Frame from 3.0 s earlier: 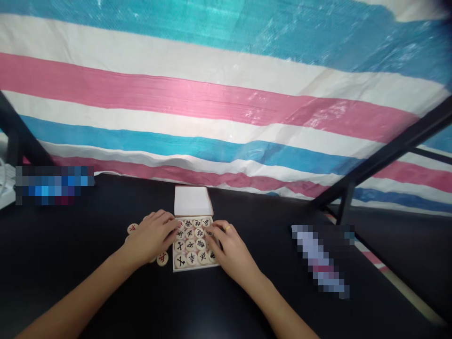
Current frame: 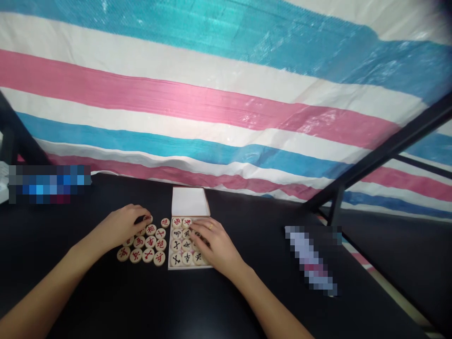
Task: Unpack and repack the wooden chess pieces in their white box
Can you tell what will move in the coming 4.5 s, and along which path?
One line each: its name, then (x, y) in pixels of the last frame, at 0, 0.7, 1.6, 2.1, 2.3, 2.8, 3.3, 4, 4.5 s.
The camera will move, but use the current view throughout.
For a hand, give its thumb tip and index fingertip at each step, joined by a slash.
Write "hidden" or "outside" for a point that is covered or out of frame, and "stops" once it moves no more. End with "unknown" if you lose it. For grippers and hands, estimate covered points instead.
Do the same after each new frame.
round wooden chess piece, red character: (147, 218) (154, 216) (185, 239) (204, 222) (196, 222) stops
round wooden chess piece, red character: (131, 228) (131, 228) (131, 228) (131, 228) (131, 228) (131, 227) (181, 232) (207, 223) (206, 221)
left hand: (152, 218)/(152, 219) (155, 219)/(157, 219) (184, 244)/(183, 236) (150, 215)/(149, 216) (139, 220)/(135, 223) (141, 226)/(134, 229) (176, 242)/(182, 233) (145, 221)/(145, 224) (137, 232)/(138, 231)
right hand: (194, 235)/(187, 228) (195, 239)/(188, 239) (188, 249)/(184, 239) (207, 227)/(205, 225) (203, 229)/(199, 228) (203, 229)/(198, 219) (188, 249)/(182, 237) (212, 224)/(209, 224) (210, 223)/(207, 222)

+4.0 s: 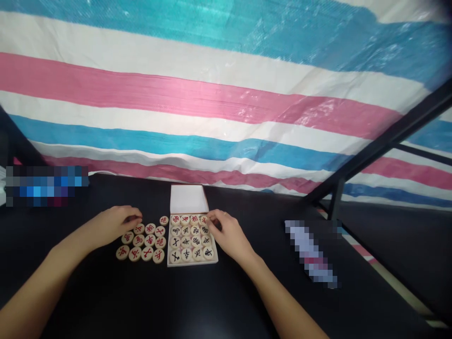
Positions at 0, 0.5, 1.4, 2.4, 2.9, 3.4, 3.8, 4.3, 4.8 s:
round wooden chess piece, red character: (127, 238) (127, 238) (134, 216) (174, 230) stops
round wooden chess piece, red character: (139, 229) (139, 229) (139, 229) (141, 226) (137, 220) (169, 226) (184, 233) (185, 231) (185, 230)
round wooden chess piece, red character: (122, 252) (122, 252) (122, 252) (122, 252) (122, 252) (122, 252) (122, 252) (124, 252) (150, 245)
left hand: (143, 221)/(143, 224) (134, 231)/(136, 231) (136, 221)/(139, 218) (147, 224)/(151, 226) (140, 223)/(145, 228) (167, 231)/(176, 226) (177, 243)/(189, 232) (124, 254)/(132, 245) unknown
right hand: (210, 221)/(207, 222) (208, 221)/(205, 219) (206, 225)/(203, 216) (207, 225)/(204, 217) (207, 223)/(206, 213) (191, 244)/(181, 234) (188, 244)/(181, 241) (192, 238)/(184, 232) (189, 242)/(183, 236)

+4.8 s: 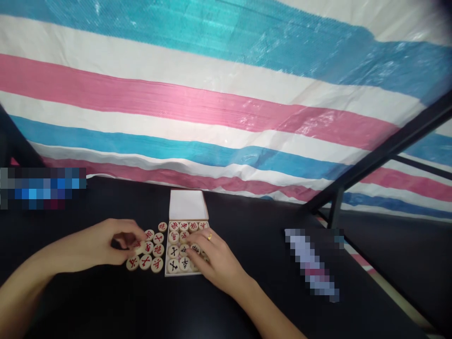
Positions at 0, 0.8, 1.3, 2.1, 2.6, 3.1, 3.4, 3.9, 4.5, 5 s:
round wooden chess piece, red character: (147, 252) (189, 242) (197, 237) stops
round wooden chess piece, red character: (136, 247) (136, 247) (136, 247) (136, 247) (136, 247) (163, 252) (181, 255) (205, 233) stops
round wooden chess piece, red character: (132, 263) (132, 263) (132, 263) (132, 263) (132, 263) (132, 263) (132, 263) (132, 263) (133, 251) (147, 242)
right hand: (189, 251)/(183, 243) (194, 250)/(190, 246) (200, 241)/(198, 242) (202, 238)/(197, 237) (199, 240)/(195, 238) (195, 247)/(186, 243) (181, 265)/(175, 257) (208, 239)/(207, 239) (206, 242)/(205, 241) (203, 238)/(204, 236)

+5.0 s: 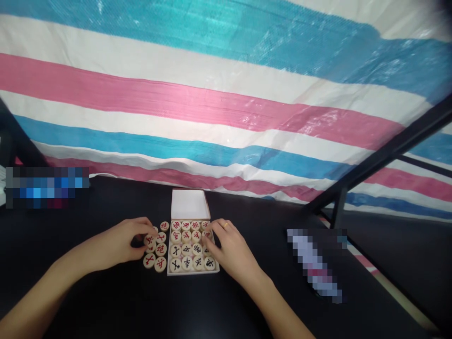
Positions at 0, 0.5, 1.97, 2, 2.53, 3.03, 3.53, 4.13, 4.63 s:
round wooden chess piece, red character: (149, 241) (181, 252) (182, 250) (182, 250) (179, 251) (175, 248) stops
round wooden chess piece, red character: (152, 233) (152, 233) (153, 231) (152, 231) (149, 229) (154, 224) (184, 249) stops
round wooden chess piece, red character: (150, 246) (150, 246) (150, 246) (150, 246) (150, 246) (150, 246) (150, 246) (151, 245) (149, 234)
left hand: (149, 246)/(161, 243) (177, 257)/(190, 239) (150, 232)/(156, 234) (150, 232)/(156, 235) (150, 231)/(151, 235) (156, 230)/(156, 230) (174, 251)/(181, 237) (155, 245)/(158, 247) (152, 238)/(154, 236)
right hand: (205, 237)/(206, 235) (183, 263)/(180, 254) (185, 259)/(186, 258) (185, 259)/(186, 258) (183, 263)/(182, 267) (182, 263)/(176, 257) (187, 257)/(186, 255) (190, 251)/(189, 254) (201, 251)/(212, 262)

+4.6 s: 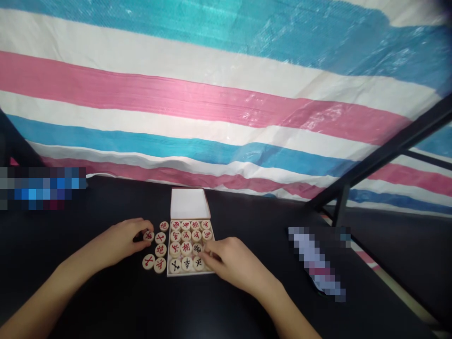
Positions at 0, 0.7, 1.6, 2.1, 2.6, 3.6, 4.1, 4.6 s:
round wooden chess piece, red character: (148, 235) (180, 253) (199, 248) stops
round wooden chess piece, red character: (148, 262) hidden (148, 273) (145, 261) (178, 268) (208, 248) stops
round wooden chess piece, red character: (164, 226) (164, 226) (164, 226) (164, 226) (164, 226) (164, 226) (158, 225) (162, 242)
left hand: (151, 240)/(153, 238) (181, 259)/(178, 254) (152, 270)/(145, 265) (143, 266)/(142, 265) (171, 272)/(183, 262) (175, 275)/(166, 280) (155, 228)/(161, 226) (162, 248)/(169, 246)
right hand: (202, 252)/(212, 264) (184, 271)/(186, 264) (197, 257)/(200, 253) (198, 256)/(209, 265) (186, 282)/(186, 272) (209, 254)/(211, 251) (214, 234)/(211, 233) (214, 232)/(211, 233)

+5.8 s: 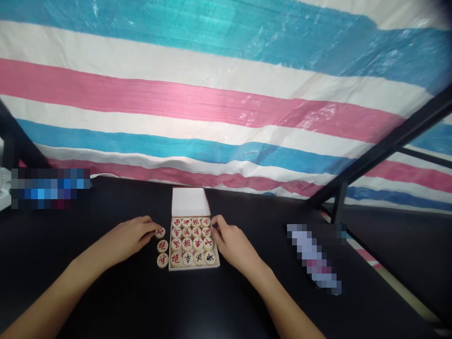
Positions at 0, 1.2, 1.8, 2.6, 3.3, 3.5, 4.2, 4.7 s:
round wooden chess piece, red character: (160, 232) (188, 251) (188, 258) stops
round wooden chess piece, red character: (162, 246) (162, 246) (161, 244) (188, 254) (206, 249) (203, 256) stops
round wooden chess piece, red character: (162, 260) (162, 260) (162, 260) (162, 260) (162, 260) (162, 259) (161, 253) (159, 240)
left hand: (153, 233)/(163, 233) (175, 243)/(179, 244) (162, 244)/(163, 249) (183, 259)/(184, 256) (161, 267)/(155, 258) (159, 265)/(157, 261) (160, 258)/(158, 257) (161, 242)/(160, 242)
right hand: (213, 229)/(210, 227) (192, 260)/(191, 257) (194, 263)/(190, 265) (197, 254)/(193, 244) (211, 258)/(206, 250) (210, 266)/(204, 254) (206, 270)/(205, 258) (205, 250)/(204, 250)

